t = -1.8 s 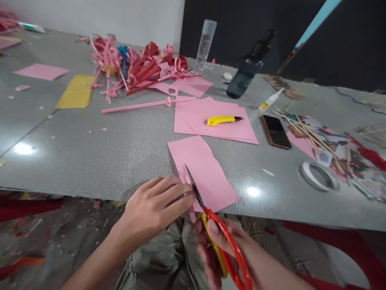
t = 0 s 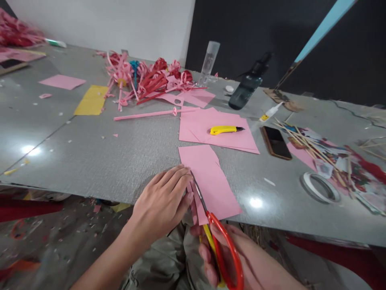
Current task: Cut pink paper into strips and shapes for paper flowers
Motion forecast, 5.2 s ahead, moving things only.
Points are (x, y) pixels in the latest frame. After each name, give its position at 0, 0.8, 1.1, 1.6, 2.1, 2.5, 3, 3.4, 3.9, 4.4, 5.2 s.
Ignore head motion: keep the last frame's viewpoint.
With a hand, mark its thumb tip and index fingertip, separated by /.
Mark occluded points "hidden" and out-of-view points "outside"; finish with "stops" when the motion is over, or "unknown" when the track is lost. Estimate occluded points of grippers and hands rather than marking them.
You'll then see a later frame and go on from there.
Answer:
scissors with red and yellow handles: (209, 220) (210, 220) (211, 223) (210, 218) (209, 232) (210, 239) (213, 251) (202, 249) (205, 238) (199, 221) (201, 217)
pink paper sheet with fringed edge: (207, 182) (208, 182) (208, 183) (203, 181) (209, 187) (210, 188) (211, 192) (206, 192) (207, 195) (209, 196) (209, 192)
left hand: (188, 194)/(193, 178) (188, 193)/(195, 176) (191, 196)/(195, 178) (189, 192)/(187, 170) (186, 188)/(187, 165) (183, 177)/(178, 155) (186, 184)/(177, 158) (184, 191)/(182, 161) (182, 196)/(187, 172) (184, 195)/(192, 184) (186, 193)/(195, 187)
right hand: (212, 222)/(199, 236) (215, 221)/(199, 235) (214, 219)/(195, 238) (215, 211)/(195, 238) (211, 231)/(195, 243) (212, 238)/(195, 249) (218, 256)/(194, 253) (210, 254)/(185, 251) (216, 240)/(191, 258) (200, 223)/(184, 242) (205, 217)/(186, 243)

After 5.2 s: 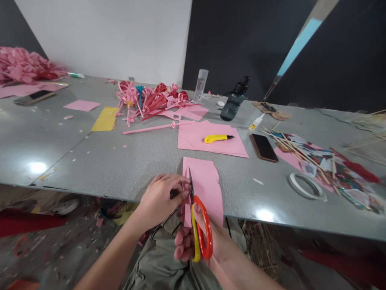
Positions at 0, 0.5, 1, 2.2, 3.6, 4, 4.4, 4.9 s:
scissors with red and yellow handles: (195, 206) (195, 201) (197, 196) (197, 201) (202, 200) (202, 199) (200, 198) (199, 197)
pink paper sheet with fringed edge: (203, 189) (200, 184) (195, 175) (195, 176) (194, 171) (196, 176) stops
left hand: (184, 190)/(191, 185) (184, 190)/(189, 177) (184, 177)/(181, 167) (175, 168)/(172, 161) (180, 159)/(175, 173) (183, 163)/(179, 176) stops
right hand: (197, 204)/(184, 229) (196, 194)/(189, 218) (195, 195)/(194, 214) (194, 200)/(192, 217) (210, 199)/(197, 219) (209, 198)/(196, 216) (203, 193)/(192, 214) (199, 196)/(191, 208)

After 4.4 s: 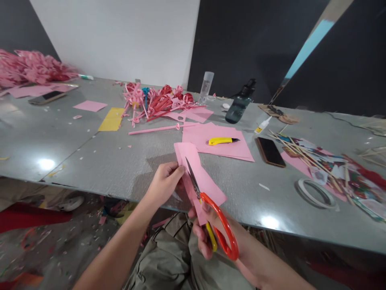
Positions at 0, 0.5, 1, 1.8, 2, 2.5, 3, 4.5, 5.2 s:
scissors with red and yellow handles: (204, 201) (203, 200) (201, 201) (212, 209) (222, 223) (269, 210) (256, 152) (226, 146) (219, 150)
pink paper sheet with fringed edge: (198, 179) (198, 179) (196, 177) (199, 179) (198, 180) (194, 185) (188, 157) (199, 169) (198, 169)
left hand: (185, 165)/(180, 179) (185, 166)/(181, 180) (184, 167)/(182, 179) (184, 167)/(180, 178) (183, 167)/(179, 176) (187, 165)/(184, 163) (197, 151)/(201, 148) (197, 153)/(198, 154) (198, 153)/(199, 156)
right hand: (207, 197)/(195, 218) (203, 200)/(193, 211) (200, 201)/(197, 218) (222, 204)/(203, 228) (231, 224)/(213, 247) (257, 225)/(254, 213) (252, 162)/(255, 157) (217, 155)/(221, 151) (211, 159)/(216, 152)

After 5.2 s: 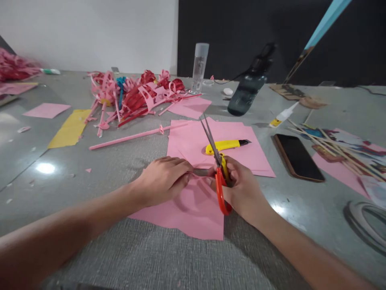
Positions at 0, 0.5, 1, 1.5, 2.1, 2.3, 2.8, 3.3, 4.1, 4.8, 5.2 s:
scissors with red and yellow handles: (220, 168) (214, 169) (217, 167) (220, 164) (228, 161) (241, 153) (244, 152) (243, 154) (252, 148) (260, 146) (259, 146)
pink paper sheet with fringed edge: (187, 203) (187, 206) (185, 205) (185, 206) (185, 203) (185, 203) (186, 204) (184, 205) (182, 209) (179, 203) (185, 179)
left hand: (186, 175)/(189, 176) (189, 177)/(191, 178) (177, 171)/(191, 171) (180, 174)/(187, 177) (183, 168)/(189, 169) (185, 167)/(188, 169) (172, 181)/(191, 173) (184, 174)/(190, 160) (188, 183)/(196, 178) (190, 159)/(197, 168) (181, 149)/(185, 146)
right hand: (208, 183)/(215, 171) (200, 182)/(211, 176) (206, 183)/(213, 173) (206, 179)/(212, 170) (209, 171)/(217, 166) (218, 166)/(227, 162) (221, 166)/(230, 163) (223, 164)/(232, 161) (235, 157)/(241, 154) (239, 152)/(245, 150) (243, 154)/(247, 151)

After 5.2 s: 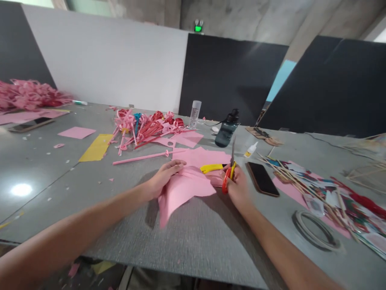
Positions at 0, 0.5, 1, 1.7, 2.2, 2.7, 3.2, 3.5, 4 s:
scissors with red and yellow handles: (230, 168) (234, 169) (213, 185) (201, 191) stops
pink paper sheet with fringed edge: (184, 188) (195, 189) (192, 185) (186, 176) (187, 177) (189, 177) stops
left hand: (183, 166)/(185, 165) (185, 177)/(185, 162) (186, 174)/(183, 164) (177, 164)/(174, 161) (179, 165)/(175, 163) (180, 168)/(176, 163) (181, 168)/(176, 162) stops
right hand: (221, 172)/(224, 171) (223, 169)/(225, 171) (240, 188)/(201, 202) (212, 186)/(196, 211) (211, 184)/(194, 212) (209, 189)/(193, 210) (205, 190)/(191, 208) stops

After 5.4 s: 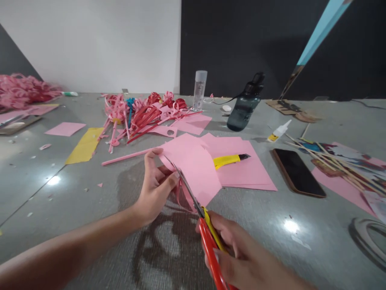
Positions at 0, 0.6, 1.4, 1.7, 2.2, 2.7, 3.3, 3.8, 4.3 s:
scissors with red and yellow handles: (203, 217) (208, 210) (208, 209) (207, 210) (207, 211) (208, 209) (210, 214) stops
pink paper sheet with fringed edge: (193, 168) (193, 172) (194, 175) (195, 174) (195, 173) (194, 175) (193, 178) (193, 175) (196, 167)
left hand: (180, 170)/(164, 155) (181, 169)/(165, 152) (173, 162)/(159, 150) (174, 164)/(161, 151) (175, 163)/(162, 151) (171, 159)/(163, 150) (166, 159)/(163, 151) (166, 156)/(161, 154) (168, 156)/(164, 160)
right hand: (209, 250)/(208, 250) (212, 220)/(202, 230) (213, 211)/(203, 229) (214, 215)/(203, 230) (211, 218)/(202, 232) (211, 212)/(203, 230) (215, 220)/(203, 235) stops

